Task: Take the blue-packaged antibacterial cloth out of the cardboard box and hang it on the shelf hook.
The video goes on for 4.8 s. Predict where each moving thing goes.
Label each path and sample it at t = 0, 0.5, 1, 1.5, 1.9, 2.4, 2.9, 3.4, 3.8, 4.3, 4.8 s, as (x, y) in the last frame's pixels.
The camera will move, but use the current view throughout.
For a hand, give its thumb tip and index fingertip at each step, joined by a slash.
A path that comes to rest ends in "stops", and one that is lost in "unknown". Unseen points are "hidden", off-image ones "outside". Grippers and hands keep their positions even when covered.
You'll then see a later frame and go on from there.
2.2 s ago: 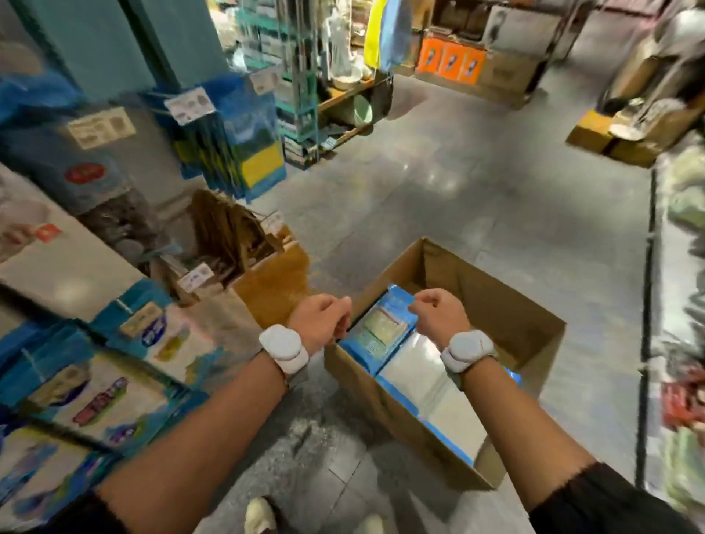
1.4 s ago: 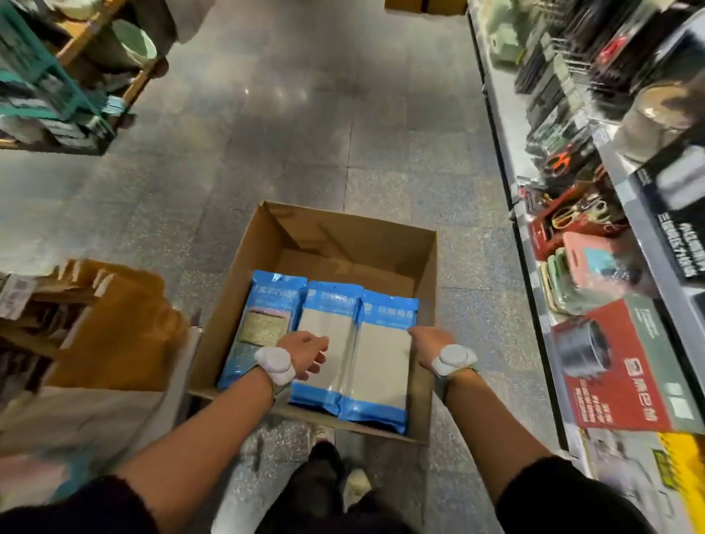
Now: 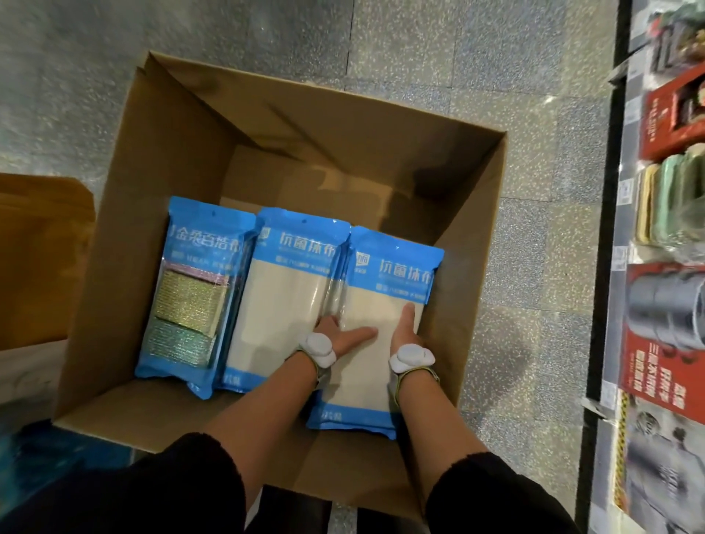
blue antibacterial cloth pack: (374, 333) (374, 333) (371, 325) (363, 329) (295, 382) outside outside outside hidden hidden hidden
left hand: (379, 329)/(337, 318) (378, 325)/(349, 328) (374, 319)/(360, 303) (354, 323)/(353, 307) (257, 384)/(273, 342) outside unknown

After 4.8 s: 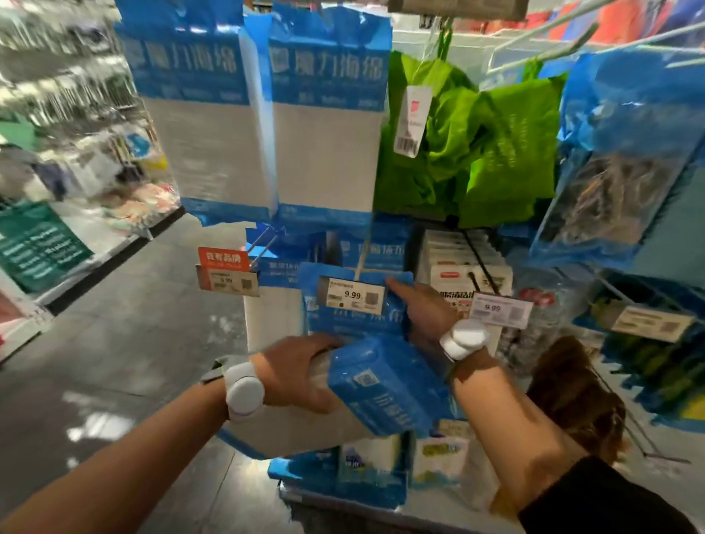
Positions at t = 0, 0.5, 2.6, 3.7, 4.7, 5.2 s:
blue antibacterial cloth pack: (355, 328) (351, 315) (358, 278) (334, 263) (334, 263) hidden
blue antibacterial cloth pack: (336, 405) (324, 389) (290, 374) (332, 404) (310, 320) (327, 285)
blue antibacterial cloth pack: hidden hidden hidden (259, 404) (292, 396) (296, 391)
left hand: (339, 404)/(350, 347) (333, 396)/(349, 347) (301, 379)/(310, 353) (262, 363)/(268, 358) (316, 378)/(314, 294) (316, 369)/(319, 344)
right hand: (382, 282)/(371, 294) (387, 286)/(378, 295) (398, 240)/(408, 242) (404, 317)/(405, 320) (379, 294)/(370, 296) (378, 256)/(380, 260)

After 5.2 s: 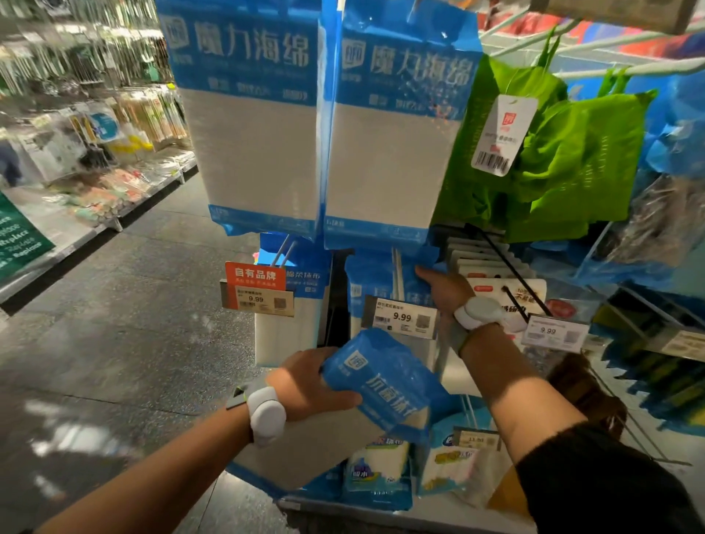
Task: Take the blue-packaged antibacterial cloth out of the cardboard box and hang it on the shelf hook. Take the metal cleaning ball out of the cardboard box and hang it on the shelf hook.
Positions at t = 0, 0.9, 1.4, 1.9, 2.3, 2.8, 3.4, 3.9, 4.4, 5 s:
blue antibacterial cloth pack: (391, 314) (390, 282) (390, 282) (390, 282) hidden hidden hidden hidden hidden hidden
blue antibacterial cloth pack: (331, 418) (359, 431) (387, 413) (388, 409) (388, 346) (390, 318) stops
left hand: (360, 398)/(354, 366) (356, 380)/(356, 370) (363, 328)/(372, 330) (371, 303)/(377, 309) (379, 333)/(370, 319) unknown
right hand: (414, 270)/(416, 273) (408, 339)/(399, 337) (427, 331)/(416, 332) (427, 305)/(415, 315) (420, 264)/(415, 269) (404, 289)/(412, 292) (431, 345)/(423, 353) outside outside outside

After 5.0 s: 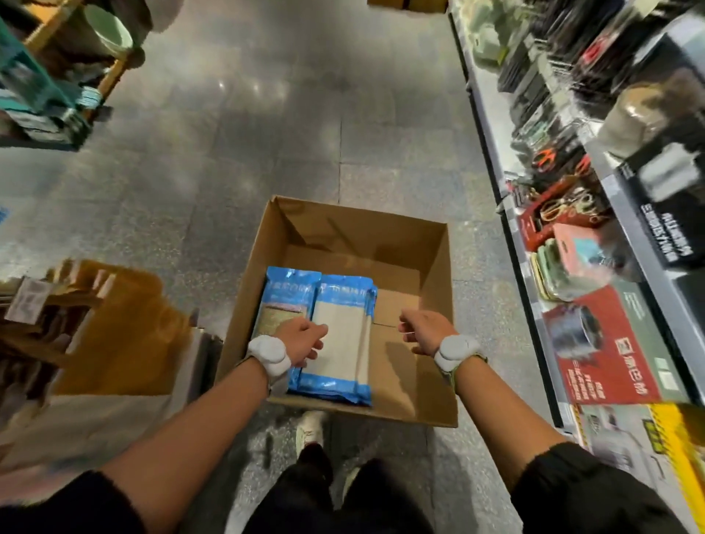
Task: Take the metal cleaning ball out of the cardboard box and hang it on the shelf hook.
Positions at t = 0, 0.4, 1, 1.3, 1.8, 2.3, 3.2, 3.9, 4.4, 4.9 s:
blue antibacterial cloth pack: (336, 339) (336, 339) (345, 336) (352, 340) (368, 337) (368, 304) (287, 328) (211, 435) outside outside
blue antibacterial cloth pack: hidden hidden hidden hidden hidden (329, 303) (193, 322) outside outside hidden
left hand: (324, 327)/(321, 339) (338, 332)/(320, 329) (342, 317)/(316, 332) (343, 317)/(320, 329) (358, 310)/(355, 325) (333, 261)/(334, 278) (216, 283)/(224, 287) outside outside unknown
right hand: (402, 314)/(400, 325) (391, 321)/(387, 332) (352, 314)/(363, 318) (361, 311)/(364, 318) (375, 307)/(372, 318) (378, 270)/(371, 277) (288, 255)/(279, 264) (77, 352)/(103, 344) outside unknown

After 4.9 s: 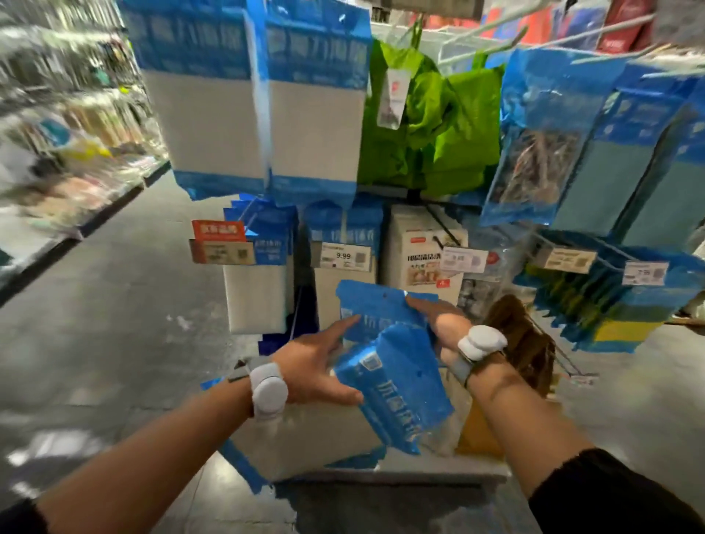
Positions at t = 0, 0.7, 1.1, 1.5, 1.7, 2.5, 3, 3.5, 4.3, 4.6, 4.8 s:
blue antibacterial cloth pack: (391, 325) (369, 274) (363, 270) (345, 254) (339, 253) (343, 245) (343, 245) (343, 245) (343, 245) hidden hidden
blue antibacterial cloth pack: (336, 413) (396, 314) (377, 310) (316, 296) (288, 291) (320, 334) (341, 384) (412, 354) (337, 266) (335, 252) (331, 251)
blue antibacterial cloth pack: hidden hidden hidden hidden hidden (276, 391) (276, 394) (290, 391) (314, 349) (302, 346) (288, 349)
left hand: (365, 398)/(360, 315) (363, 349)/(335, 269) (353, 346)/(335, 291) (331, 336)/(320, 306) (314, 331)/(306, 315) (329, 327)/(332, 318) (304, 334)/(299, 342) (311, 361)/(302, 340) (339, 334)/(321, 263) (330, 326)/(318, 273) (315, 321)/(305, 293)
right hand: (400, 302)/(398, 310) (363, 253)/(356, 260) (354, 236)/(355, 250) (362, 220)/(369, 232) (360, 218)/(370, 223) (356, 294)/(359, 302) (370, 302)/(373, 305) (396, 291)/(395, 295) (365, 260)/(364, 267) (358, 242)/(358, 248) (357, 219)/(362, 223)

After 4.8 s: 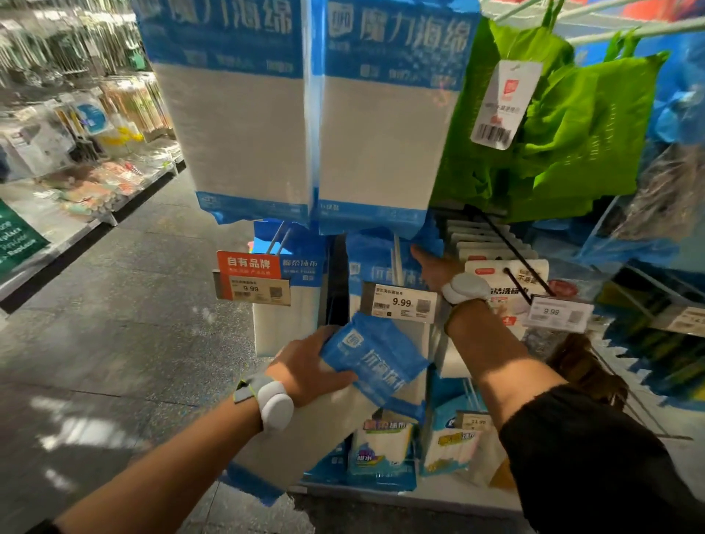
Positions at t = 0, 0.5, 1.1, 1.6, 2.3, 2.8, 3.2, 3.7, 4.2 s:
blue antibacterial cloth pack: (391, 308) (381, 316) (414, 299) (414, 299) hidden hidden hidden hidden hidden
blue antibacterial cloth pack: (325, 410) (326, 406) (394, 442) (390, 390) (389, 322) (385, 317) (390, 324) (390, 324) hidden
left hand: (357, 374)/(343, 330) (330, 362)/(330, 351) (359, 348)/(369, 348) (361, 298)/(365, 300) (375, 320)/(350, 296) (377, 319)/(353, 299) (371, 341)/(359, 345) (612, 512)/outside outside
right hand: (410, 243)/(413, 245) (415, 264)/(417, 261) (427, 335)/(418, 336) (428, 291)/(414, 295) (409, 292)/(420, 281) (407, 327)/(420, 305) (428, 345)/(427, 343) (673, 529)/(645, 533) outside

